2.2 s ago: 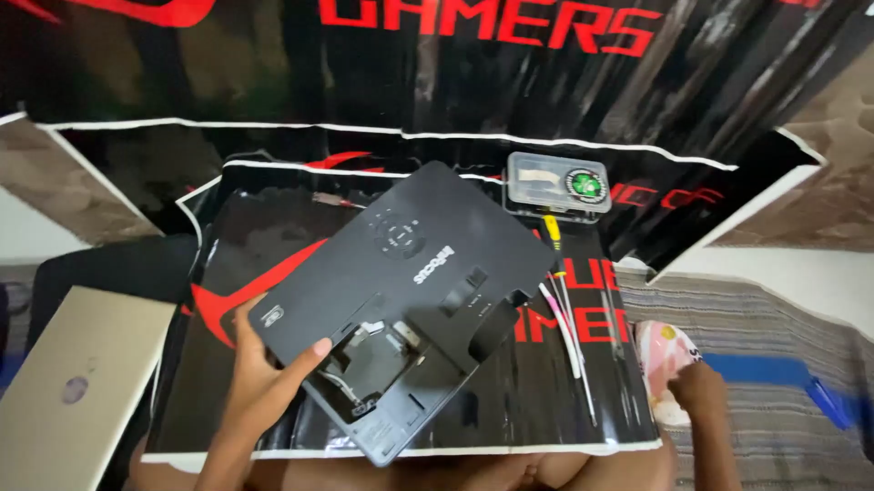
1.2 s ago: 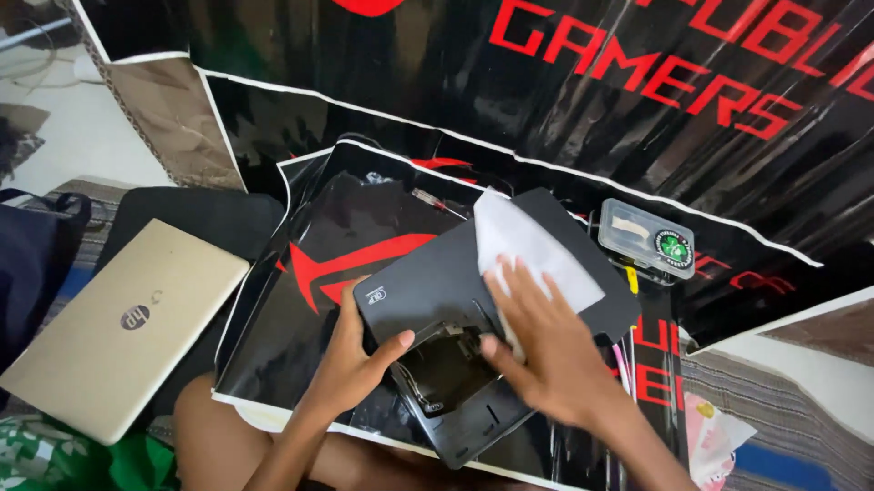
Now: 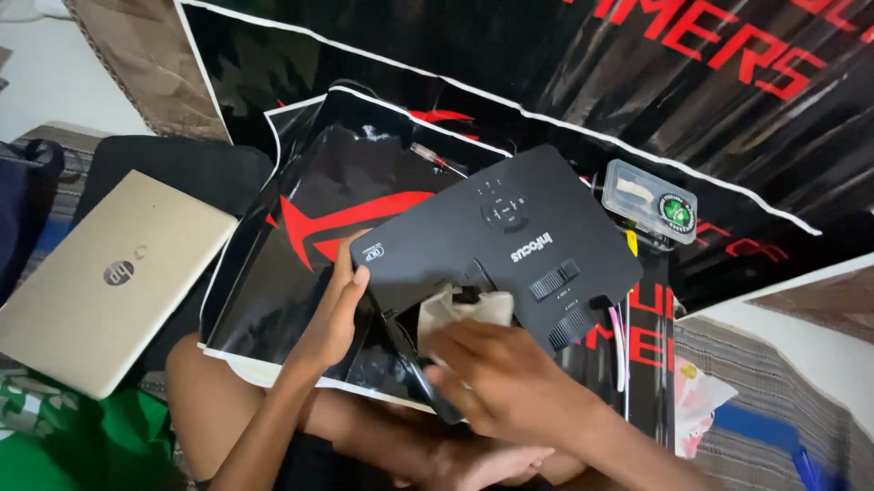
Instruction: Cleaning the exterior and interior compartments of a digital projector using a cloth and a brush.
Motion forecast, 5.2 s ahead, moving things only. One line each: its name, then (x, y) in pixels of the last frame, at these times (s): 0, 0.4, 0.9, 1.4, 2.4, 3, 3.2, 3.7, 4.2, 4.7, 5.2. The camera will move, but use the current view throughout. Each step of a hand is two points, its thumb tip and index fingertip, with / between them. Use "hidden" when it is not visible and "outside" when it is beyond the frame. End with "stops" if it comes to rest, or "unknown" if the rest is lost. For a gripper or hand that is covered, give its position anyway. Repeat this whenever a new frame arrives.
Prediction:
white tissue wipe: (462, 311) (446, 374) (458, 369) (420, 328) (423, 324) (518, 310) (498, 307) (538, 284) (543, 336) (600, 337) (572, 342)
left hand: (362, 264)/(378, 225) (380, 272)/(377, 240) (379, 271)/(378, 241) (377, 272)/(378, 241) (382, 271)/(371, 227) (385, 274)/(380, 232) (383, 273)/(363, 227) (384, 274)/(366, 223) (382, 276)/(373, 232) (397, 320)/(371, 255) (472, 430)/(446, 367)
right hand: (430, 373)/(428, 355) (407, 431)/(471, 387) (429, 425)/(424, 365) (439, 307)/(441, 314) (439, 322)/(428, 313) (550, 340)/(530, 346) (500, 323)/(518, 326) (549, 327)/(536, 302) (566, 357)/(552, 342) (559, 353)/(573, 322) (557, 353)/(579, 331)

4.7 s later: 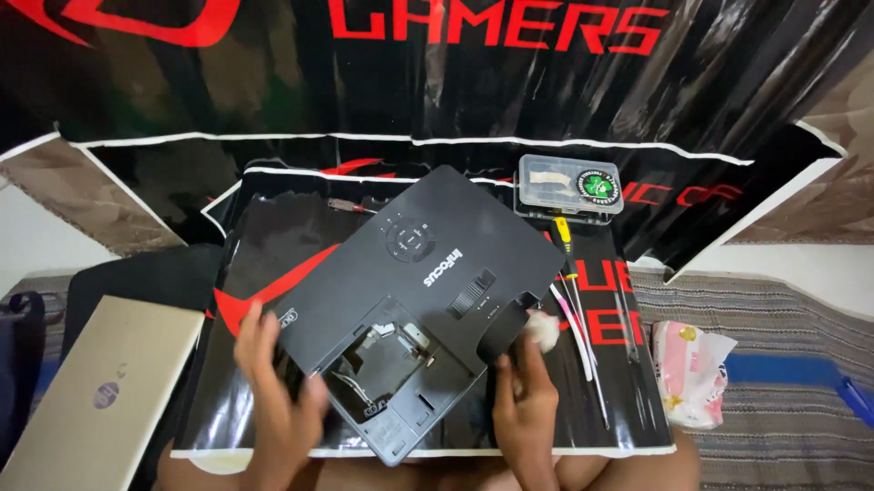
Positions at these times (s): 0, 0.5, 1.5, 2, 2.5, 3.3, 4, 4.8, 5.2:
black InFocus projector: (417, 307) (416, 304) (440, 306) (439, 307) (395, 259) (371, 235) (395, 232) (388, 235) (389, 244)
white tissue wipe: (542, 330) (516, 343) (517, 370) (505, 386) (567, 279) (529, 114) (392, 256) (405, 286) (405, 295)
left hand: (314, 374)/(272, 320) (414, 463)/(376, 406) (462, 465)/(414, 414) (479, 440)/(424, 420) (300, 323)/(294, 346) (204, 216)/(230, 228) (255, 211)/(275, 227) (247, 196)/(275, 216) (250, 199)/(273, 223)
right hand: (505, 357)/(514, 322) (505, 357)/(518, 330) (513, 379)/(513, 373) (503, 402)/(500, 412) (563, 297)/(561, 290) (510, 133)/(501, 123) (369, 288)/(389, 278) (409, 296)/(408, 289) (402, 307)/(411, 306)

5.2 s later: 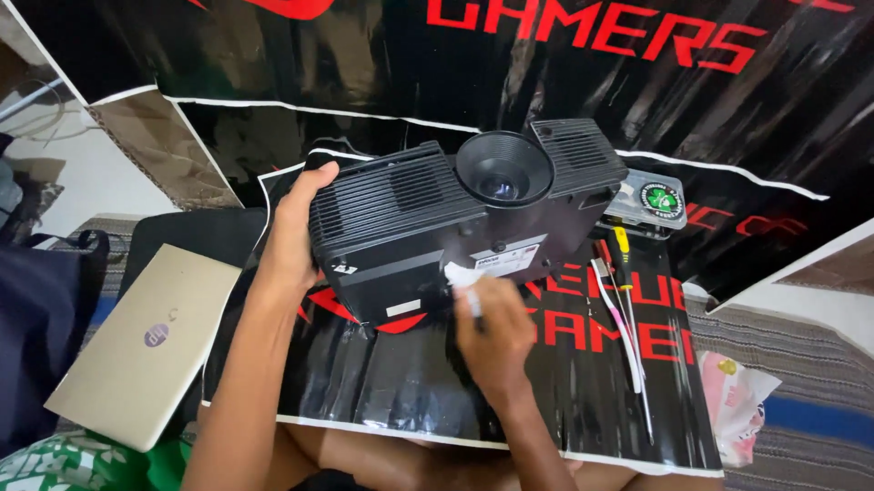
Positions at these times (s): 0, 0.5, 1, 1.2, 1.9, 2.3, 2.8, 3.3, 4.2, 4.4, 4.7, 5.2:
black InFocus projector: (462, 225) (452, 214) (452, 219) (450, 217) (446, 210) (441, 204) (437, 201) (437, 200) (453, 233) (452, 241) stops
white tissue wipe: (463, 278) (467, 267) (546, 265) (545, 271) (472, 281) (366, 309) (510, 280) (422, 301) (598, 291) (599, 292) (600, 295) (588, 300)
left hand: (343, 163)/(355, 190) (332, 148)/(347, 172) (334, 145)/(347, 168) (330, 144)/(345, 169) (325, 133)/(340, 156) (325, 119)/(336, 150) (320, 119)/(331, 150) (322, 114)/(333, 149) (339, 149)/(333, 169) (341, 155)/(327, 176) (336, 158)/(329, 176) (333, 161)/(334, 178)
right hand: (458, 290)/(467, 290) (463, 264)/(468, 266) (545, 274)/(555, 266) (535, 279)/(547, 278) (463, 282)/(466, 284) (371, 317)/(376, 320) (518, 281)/(524, 263) (418, 313)/(418, 324) (612, 246)/(597, 245) (590, 294)/(568, 306) (590, 297)/(582, 289) (595, 303)/(586, 290)

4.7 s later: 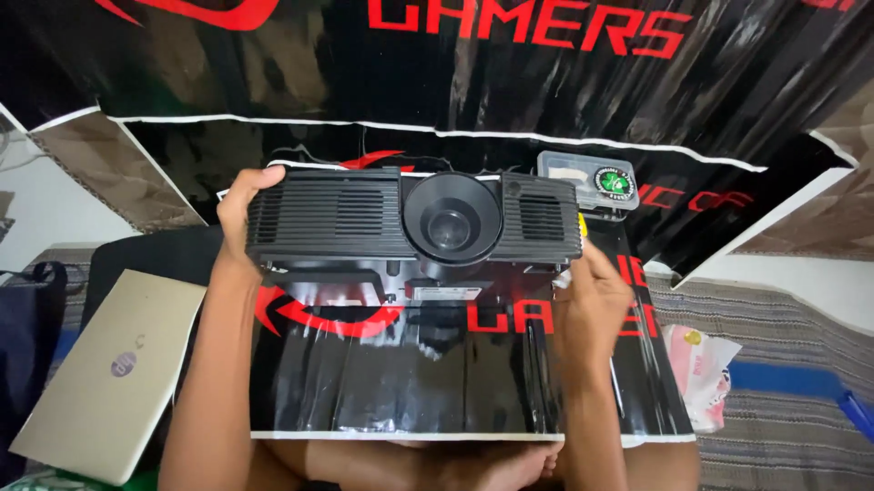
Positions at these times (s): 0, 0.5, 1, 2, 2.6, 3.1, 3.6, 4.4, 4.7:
black InFocus projector: (414, 236) (412, 238) (411, 236) (431, 248) (427, 285) (432, 302) (424, 296) stops
white tissue wipe: (563, 280) (551, 285) (536, 309) hidden hidden (592, 303) (515, 259) (404, 195) (303, 247)
left hand: (286, 166)/(281, 184) (284, 169)/(286, 186) (277, 167)/(281, 186) (266, 251)/(296, 223) (289, 276)/(296, 205) (316, 260)/(317, 212) (315, 256)/(315, 213) (314, 258)/(310, 213) (288, 247)/(310, 213)
right hand: (553, 282)/(545, 276) (558, 288)/(548, 276) (533, 299)/(526, 305) (599, 215)/(568, 214) (558, 312)/(579, 295) (578, 301)/(588, 284) (427, 334)/(450, 255) (400, 222)/(392, 210) (310, 262)/(308, 259)

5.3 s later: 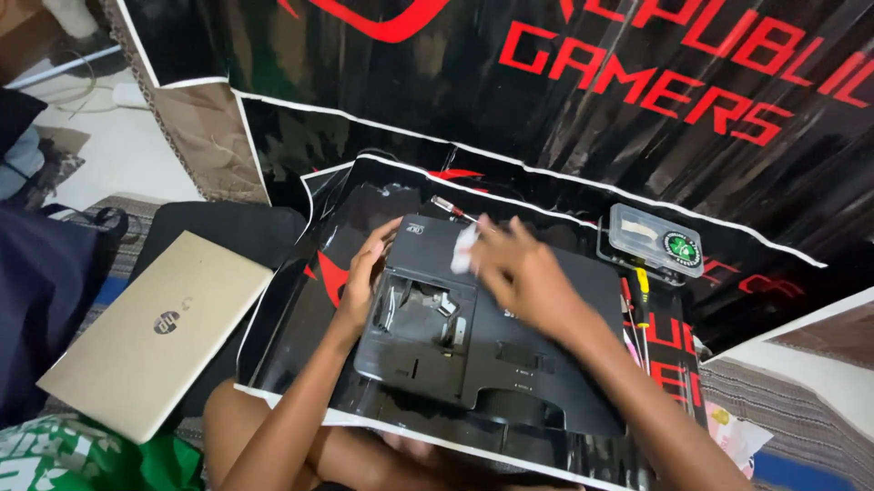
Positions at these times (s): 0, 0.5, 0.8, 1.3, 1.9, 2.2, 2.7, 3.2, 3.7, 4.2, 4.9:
white tissue wipe: (466, 250) (512, 336) (561, 353) (542, 360) (517, 389) (497, 395) (549, 479) (488, 467) (530, 487) (512, 397) (516, 400)
right hand: (474, 267)/(469, 266) (544, 355)/(531, 347) (591, 377)/(572, 362) (540, 373)/(545, 364) (536, 418)/(512, 400) (503, 417)/(497, 403) (562, 457)/(562, 471) (499, 445)/(507, 400) (551, 469)/(548, 445) (503, 410)/(506, 400) (513, 406)/(506, 400)

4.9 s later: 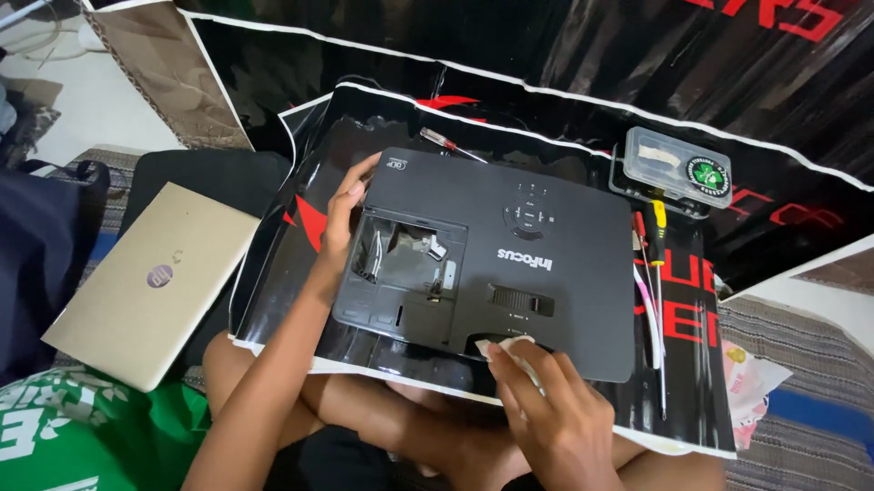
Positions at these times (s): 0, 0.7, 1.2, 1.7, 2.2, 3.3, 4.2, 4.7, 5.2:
white tissue wipe: (507, 348) (497, 345) (513, 357) (411, 320) (332, 279) (390, 262) (402, 238) (392, 247) hidden
right hand: (503, 355)/(494, 348) (508, 369)/(489, 346) (514, 381)/(502, 359) (436, 351)/(408, 327) (345, 324)/(336, 290) (388, 213)/(399, 230) (415, 280)/(427, 294) (412, 248)/(426, 258) (415, 258)/(420, 267)

